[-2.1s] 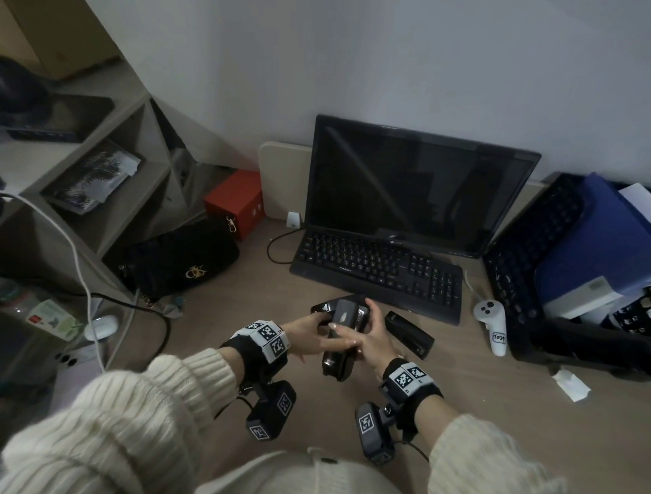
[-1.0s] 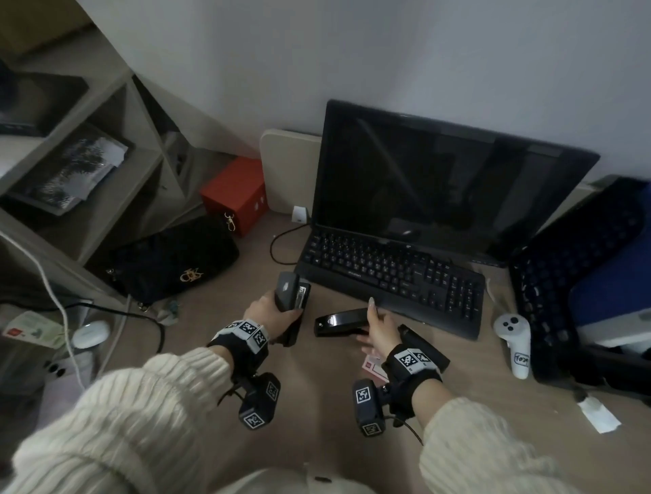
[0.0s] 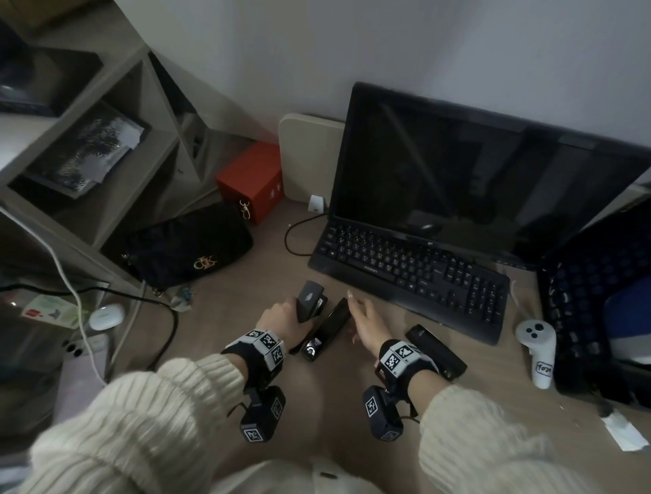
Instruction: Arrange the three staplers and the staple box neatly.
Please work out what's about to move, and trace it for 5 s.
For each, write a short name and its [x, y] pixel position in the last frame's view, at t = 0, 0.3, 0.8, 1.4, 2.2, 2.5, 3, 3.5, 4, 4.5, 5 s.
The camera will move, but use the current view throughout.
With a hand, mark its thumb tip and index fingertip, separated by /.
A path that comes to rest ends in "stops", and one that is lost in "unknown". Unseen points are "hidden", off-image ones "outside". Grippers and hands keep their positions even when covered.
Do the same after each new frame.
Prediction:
grey-topped stapler: [307, 309] [310, 313] [312, 307] [317, 308] [316, 317] [315, 318] [315, 326] [316, 316] [316, 316] [318, 339] [317, 359]
small black stapler: [436, 351] [436, 351] [436, 351] [436, 351] [440, 342] [400, 325] [361, 338] [355, 338] [346, 333] [342, 339] [342, 339]
left hand: [317, 314]/[298, 309] [320, 316]/[302, 315] [317, 312]/[313, 305] [320, 312]/[316, 310] [319, 310]/[311, 315] [319, 311]/[310, 317] [316, 306]/[308, 313] [311, 318]/[309, 308] [313, 318]/[311, 312] [319, 313]/[302, 289] [308, 327]/[296, 298]
right hand: [349, 292]/[352, 298] [353, 308]/[354, 323] [339, 304]/[336, 328] [345, 304]/[339, 332] [402, 341]/[410, 332] [372, 337]/[376, 329] [349, 358]/[345, 349] [353, 327]/[359, 339] [342, 327]/[347, 335] [386, 346]/[402, 333] [390, 389]/[405, 377]

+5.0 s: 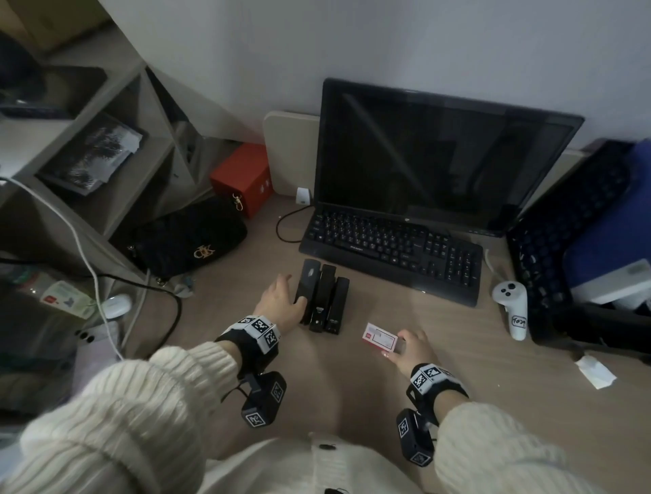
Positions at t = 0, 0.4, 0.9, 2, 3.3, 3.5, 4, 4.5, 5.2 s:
red and white staple box: [380, 337] [358, 310] [339, 294] [353, 287] [367, 286] [370, 301] [375, 309] [360, 318] [353, 317]
left hand: [302, 297]/[289, 273] [347, 284]/[334, 267] [347, 279]/[340, 292] [360, 268]/[355, 280] [359, 270]/[361, 290] [372, 297]/[364, 327] [308, 270]/[310, 281] [323, 307]/[289, 265] [322, 332]/[296, 267]
right hand: [382, 352]/[395, 341] [368, 325]/[373, 311] [374, 298]/[380, 282] [384, 275]/[368, 293] [384, 266]/[362, 292] [393, 262]/[372, 297] [381, 295]/[380, 296] [362, 307]/[360, 299] [353, 309]/[361, 298]

